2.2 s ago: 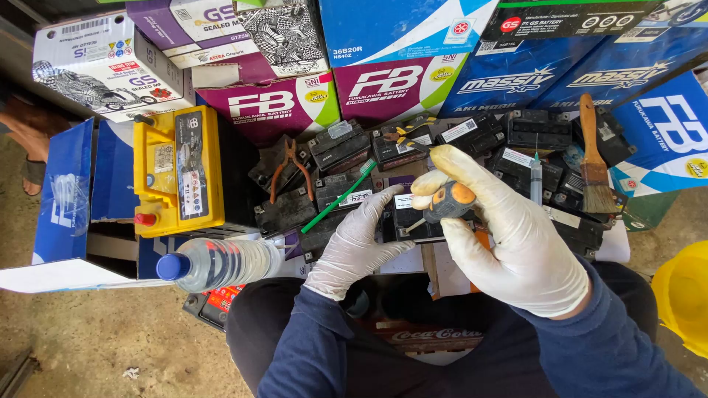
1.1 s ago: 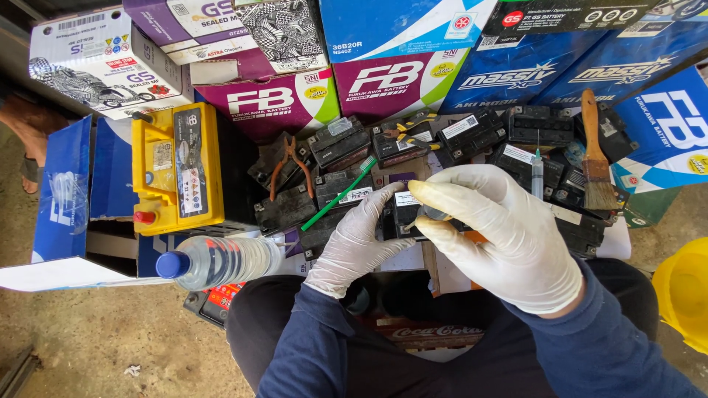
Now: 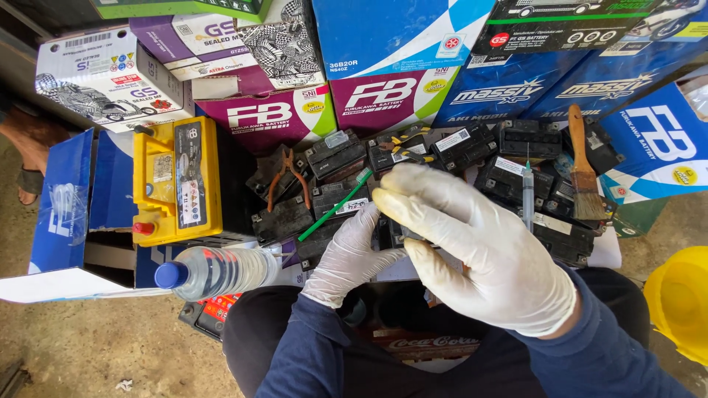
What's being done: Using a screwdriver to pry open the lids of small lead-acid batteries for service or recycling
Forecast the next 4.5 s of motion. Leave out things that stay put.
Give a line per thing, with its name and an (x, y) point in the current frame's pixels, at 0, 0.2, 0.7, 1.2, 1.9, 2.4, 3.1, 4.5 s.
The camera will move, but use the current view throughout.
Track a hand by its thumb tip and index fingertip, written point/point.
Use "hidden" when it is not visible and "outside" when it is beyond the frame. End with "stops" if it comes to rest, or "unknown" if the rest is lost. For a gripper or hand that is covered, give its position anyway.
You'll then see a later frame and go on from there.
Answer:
black and orange screwdriver: (412, 232) hidden hidden hidden hidden hidden hidden (499, 172)
small black battery with white label: (396, 232) (386, 230) (393, 232) (376, 240) (377, 240) (377, 242) (391, 233) (427, 223)
left hand: (407, 251)/(390, 198) (407, 249)/(394, 199) (408, 251)/(394, 195) (398, 243)/(402, 211) (403, 247)/(395, 202) (407, 249)/(396, 200) (413, 250)/(396, 201) (399, 238)/(400, 195)
right hand: (413, 242)/(390, 194) (397, 228)/(393, 199) (409, 223)/(375, 183) (389, 236)/(358, 198) (393, 239)/(363, 205) (395, 246)/(369, 215) (409, 235)/(391, 201) (493, 182)/(511, 159)

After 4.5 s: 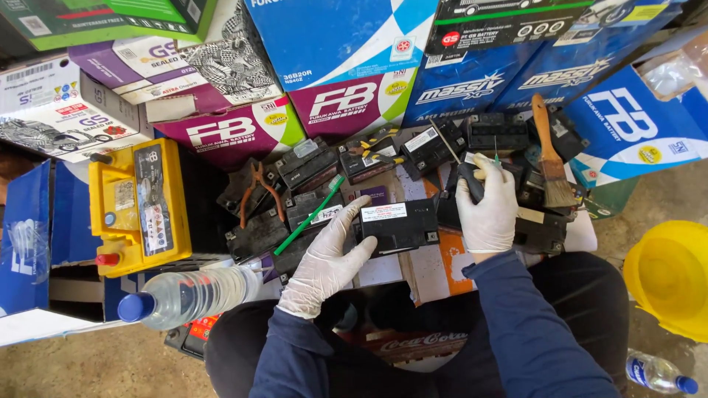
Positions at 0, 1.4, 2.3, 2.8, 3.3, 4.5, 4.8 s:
left hand: (372, 244)/(369, 200) (394, 262)/(376, 200) (397, 260)/(378, 196) (396, 264)/(384, 205) (395, 264)/(378, 203) stops
right hand: (462, 178)/(476, 154) (464, 188)/(469, 166) (416, 252)/(426, 249) (419, 251)/(427, 251) (439, 243)/(441, 233) (434, 239)/(433, 234) (438, 237)/(433, 231)

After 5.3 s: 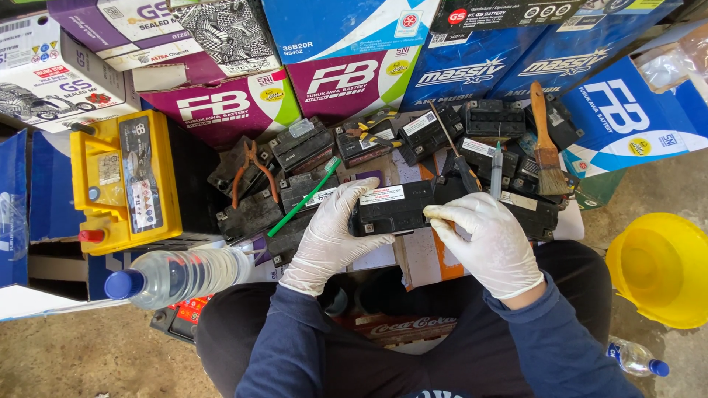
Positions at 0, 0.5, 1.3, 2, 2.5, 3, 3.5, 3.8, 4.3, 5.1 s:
small black battery with white label: (396, 208) (396, 208) (396, 207) (396, 207) (395, 208) (396, 207) (397, 209) (397, 209) (399, 210) (416, 205)
left hand: (393, 243)/(377, 181) (392, 244)/(379, 180) (393, 242)/(379, 180) (394, 243)/(380, 181) (394, 242)/(380, 181) (394, 243)/(380, 182) (395, 243)/(381, 181) (395, 244)/(382, 182) (404, 245)/(388, 181) (425, 236)/(431, 183)
right hand: (434, 221)/(432, 215) (433, 224)/(432, 208) (435, 219)/(433, 209) (438, 217)/(431, 215) (435, 216)/(436, 206) (432, 219)/(434, 213) (435, 219)/(434, 217) (434, 220)/(434, 209) (438, 222)/(439, 211) (467, 198)/(459, 189)

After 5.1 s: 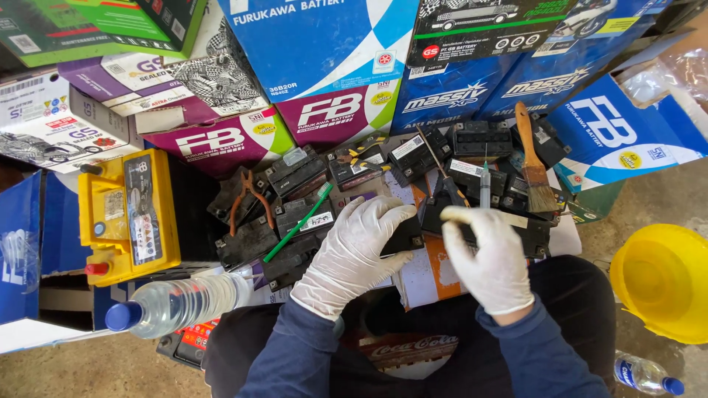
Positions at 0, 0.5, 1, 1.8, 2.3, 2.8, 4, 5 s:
black and orange screwdriver: (447, 180) (447, 183) (526, 176) (484, 189) (469, 194) (452, 198) (448, 215) (439, 228)
left hand: (411, 262)/(413, 212) (412, 255)/(407, 236) (411, 240)/(408, 220) (399, 215)/(410, 206) (402, 219)/(411, 209) (402, 223)/(412, 211) (423, 237)/(426, 234) (412, 255)/(421, 206)
right hand: (450, 225)/(442, 216) (449, 208)/(456, 185) (520, 173)/(558, 132) (489, 187)/(506, 133) (473, 198)/(480, 143) (450, 208)/(445, 151) (455, 214)/(437, 179) (448, 230)/(433, 198)

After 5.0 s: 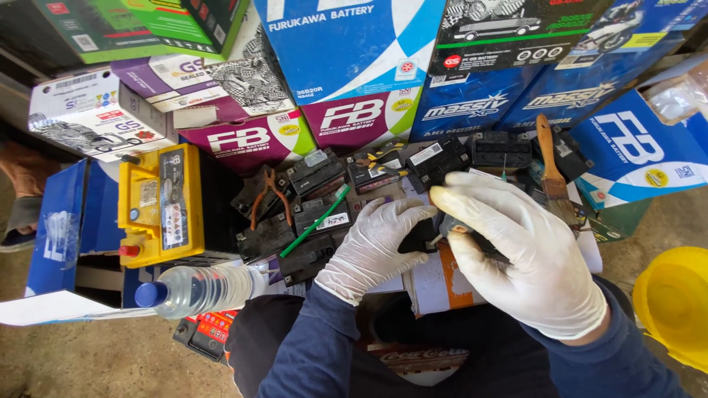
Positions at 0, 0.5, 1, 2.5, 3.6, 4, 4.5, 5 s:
black and orange screwdriver: (448, 227) (453, 224) (464, 216) (456, 227) (447, 217) stops
right hand: (457, 228)/(443, 196) (452, 222)/(442, 193) (452, 216)/(454, 187) (448, 226)/(446, 195) (453, 215)/(438, 179) (452, 219)/(439, 180) (453, 223)/(440, 179) (447, 223)/(443, 186)

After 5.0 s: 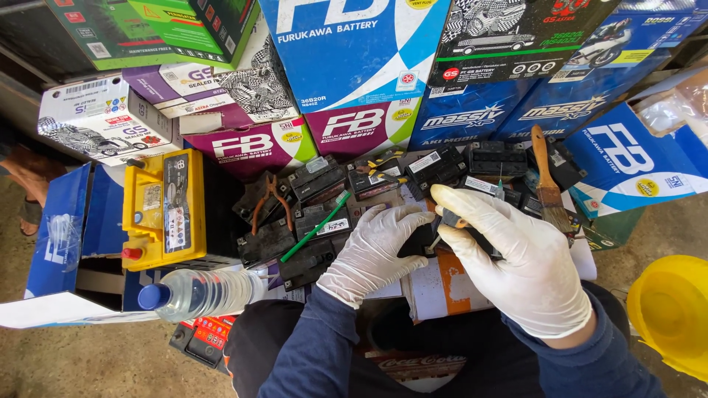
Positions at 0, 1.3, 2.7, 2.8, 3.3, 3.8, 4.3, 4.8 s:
black and orange screwdriver: (450, 222) (449, 221) (452, 213) (453, 218) (463, 228) (446, 235) (466, 208) (444, 234)
right hand: (447, 228)/(442, 192) (450, 229)/(436, 191) (452, 223)/(433, 169) (446, 226)/(424, 191) (455, 231)/(446, 196) (467, 176)/(443, 197) (478, 165)/(468, 201) (507, 170)/(468, 211)

